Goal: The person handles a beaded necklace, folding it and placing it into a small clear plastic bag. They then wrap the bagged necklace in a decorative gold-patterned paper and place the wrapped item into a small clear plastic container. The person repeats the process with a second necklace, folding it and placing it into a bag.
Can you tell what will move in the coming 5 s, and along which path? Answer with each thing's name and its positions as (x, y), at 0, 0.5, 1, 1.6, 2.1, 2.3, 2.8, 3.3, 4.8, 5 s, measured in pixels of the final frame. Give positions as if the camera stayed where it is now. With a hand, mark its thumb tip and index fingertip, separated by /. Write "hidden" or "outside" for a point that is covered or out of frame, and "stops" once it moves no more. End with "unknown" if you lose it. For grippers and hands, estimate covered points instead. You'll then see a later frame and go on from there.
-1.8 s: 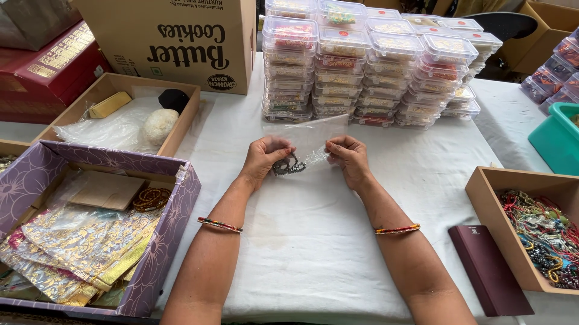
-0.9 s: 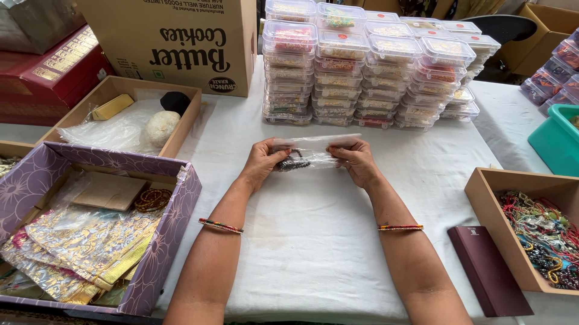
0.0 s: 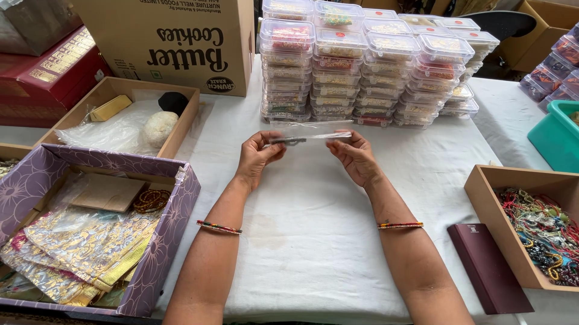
small clear plastic bag with dark beaded necklace: (309, 137) (317, 145) (307, 135) (305, 145) (305, 148) (304, 150) (302, 152) (305, 155) (298, 157) (294, 162)
left hand: (282, 144)/(282, 136) (294, 157)/(293, 148) (304, 168)/(299, 158) (296, 146)/(296, 151) (299, 154)/(297, 155) (297, 153)/(294, 157) (296, 153)/(294, 155) (297, 156)/(297, 154) (292, 149)/(294, 146) (290, 148)/(293, 147)
right hand: (338, 141)/(336, 132) (351, 129)/(352, 133) (325, 140)/(321, 143) (316, 149)/(316, 150) (313, 152)/(316, 152) (311, 156)/(311, 154) (310, 156)/(308, 150) (311, 155)/(310, 153) (312, 146)/(304, 150) (308, 150)/(305, 146)

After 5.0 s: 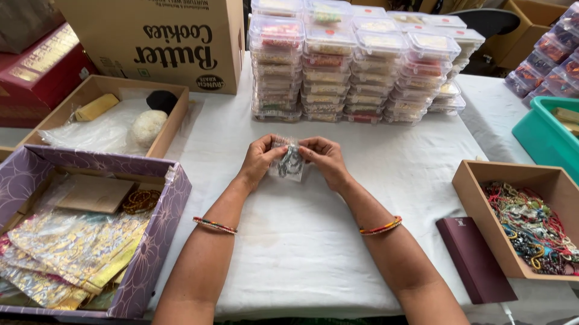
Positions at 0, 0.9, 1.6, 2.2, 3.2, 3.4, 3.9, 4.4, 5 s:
small clear plastic bag with dark beaded necklace: (289, 159) (298, 150) (297, 172) (299, 175) (297, 165) (296, 163) (299, 158) stops
left hand: (284, 146)/(287, 144) (289, 152)/(287, 138) (290, 144)/(290, 141) (287, 150)/(290, 146) (286, 152)/(286, 134) (290, 152)/(286, 154) (295, 151)/(291, 154) stops
right hand: (303, 147)/(299, 143) (306, 147)/(310, 138) (303, 154)/(298, 152) (306, 151)/(302, 147) (301, 151)/(303, 140) (298, 153)/(302, 141) (299, 154)/(295, 150) stops

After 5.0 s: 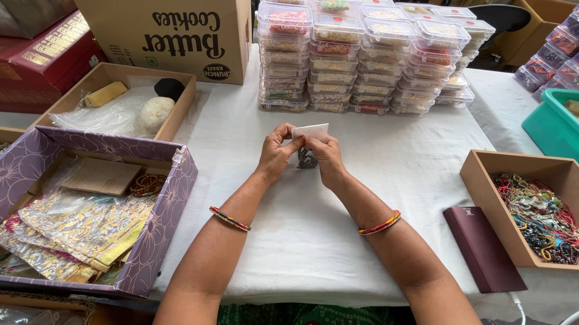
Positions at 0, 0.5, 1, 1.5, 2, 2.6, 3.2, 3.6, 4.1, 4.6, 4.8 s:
small clear plastic bag with dark beaded necklace: (308, 146) (307, 144) (296, 137) (300, 149) (301, 153) (290, 144) (292, 141) (291, 141) (292, 140) (300, 141) (301, 147)
left hand: (305, 137)/(302, 140) (304, 134)/(300, 138) (289, 126)/(288, 131) (295, 137)/(293, 140) (293, 137)/(296, 138) (281, 136)/(287, 120) (293, 150)/(286, 116) (299, 155)/(291, 113) (290, 142)/(282, 111) (297, 140)/(290, 121) (299, 142)/(296, 137)
right hand: (307, 141)/(303, 140) (307, 145)/(303, 143) (307, 132)/(303, 126) (308, 141)/(308, 139) (316, 146)/(304, 143) (293, 158)/(296, 142) (298, 153)/(298, 144) (299, 153)/(296, 139) (302, 152)/(299, 146) (307, 142)/(304, 135) (310, 141)/(305, 136)

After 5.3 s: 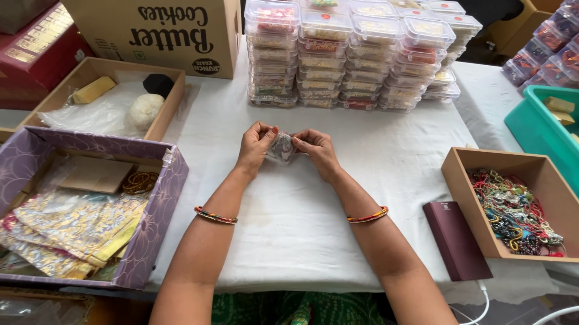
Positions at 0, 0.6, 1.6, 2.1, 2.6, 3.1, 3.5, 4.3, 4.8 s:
small clear plastic bag with dark beaded necklace: (281, 148) (284, 152) (283, 152) (283, 148) (283, 149) (284, 147) (283, 145) (305, 131) (303, 132)
left hand: (276, 128)/(275, 132) (279, 132)/(283, 127) (281, 132)/(286, 129) (278, 130)/(282, 125) (278, 130)/(281, 125) (284, 135)/(283, 134) (277, 127)/(282, 130) (209, 111)/(190, 101) (64, 265)/(75, 233)
right hand: (295, 138)/(291, 139) (291, 140)/(290, 140) (283, 145)/(284, 138) (288, 140)/(290, 132) (290, 140)/(285, 139) (292, 138)/(290, 139) (294, 136)/(292, 138) (317, 127)/(316, 128) (316, 128)/(314, 130)

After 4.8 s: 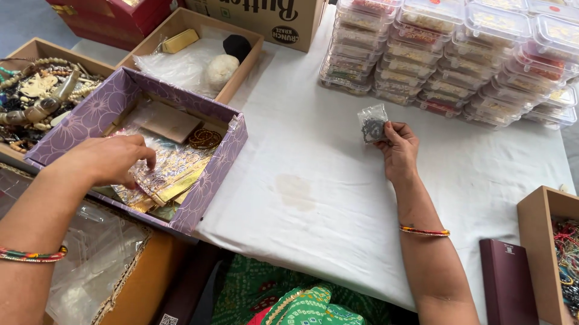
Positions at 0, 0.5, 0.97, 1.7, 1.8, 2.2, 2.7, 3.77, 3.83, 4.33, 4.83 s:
small clear plastic bag with dark beaded necklace: (373, 124) (375, 124) (384, 122) (394, 121) (392, 120) (373, 123) (367, 132) (362, 129) hidden hidden hidden
gold-patterned gift pouch: (161, 165) (159, 149) (375, 36) (302, 95) (305, 99) (314, 104) (317, 101) (328, 111) (327, 111) (324, 113) (339, 125)
left hand: (136, 192)/(148, 167) (124, 87)/(129, 93) (337, 58)/(341, 51) (324, 118)/(328, 117) (330, 119)/(336, 116) (343, 129)/(344, 126) (339, 129)/(349, 110) (345, 136)/(362, 121) (346, 136)/(364, 122) (351, 140)/(368, 128) (369, 157)/(378, 153)
right hand: (389, 122)/(386, 124) (391, 122)/(387, 123) (400, 124)/(397, 125) (412, 121)/(408, 124) (409, 120)/(405, 123) (389, 125)/(386, 126) (381, 128)/(382, 128) (352, 150)/(350, 142) (351, 150)/(349, 142) (340, 146)/(339, 133) (378, 159)/(388, 155)

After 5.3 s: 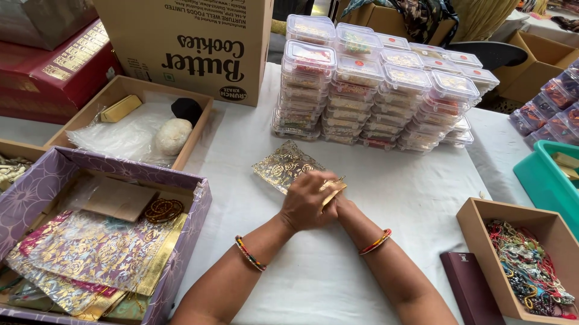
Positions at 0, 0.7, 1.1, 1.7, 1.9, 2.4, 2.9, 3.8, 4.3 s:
gold-patterned gift pouch: (297, 172) (304, 182) (304, 176) (306, 171) (305, 167) (338, 196) (352, 187) (329, 178) (328, 190)
left hand: (330, 197)/(339, 185) (275, 169)/(276, 156) (275, 170)/(278, 166) (273, 167)/(276, 165) (263, 171)/(283, 161) (313, 233)/(324, 163) (321, 219)/(341, 191) (299, 180)/(299, 181) (295, 185)/(303, 179)
right hand: (311, 185)/(304, 178) (292, 189)/(287, 171) (317, 194)/(317, 185) (314, 199)/(308, 196) (330, 184)/(322, 183) (353, 164)/(354, 154) (391, 148)/(401, 133) (356, 176)/(356, 167) (359, 178)/(358, 177)

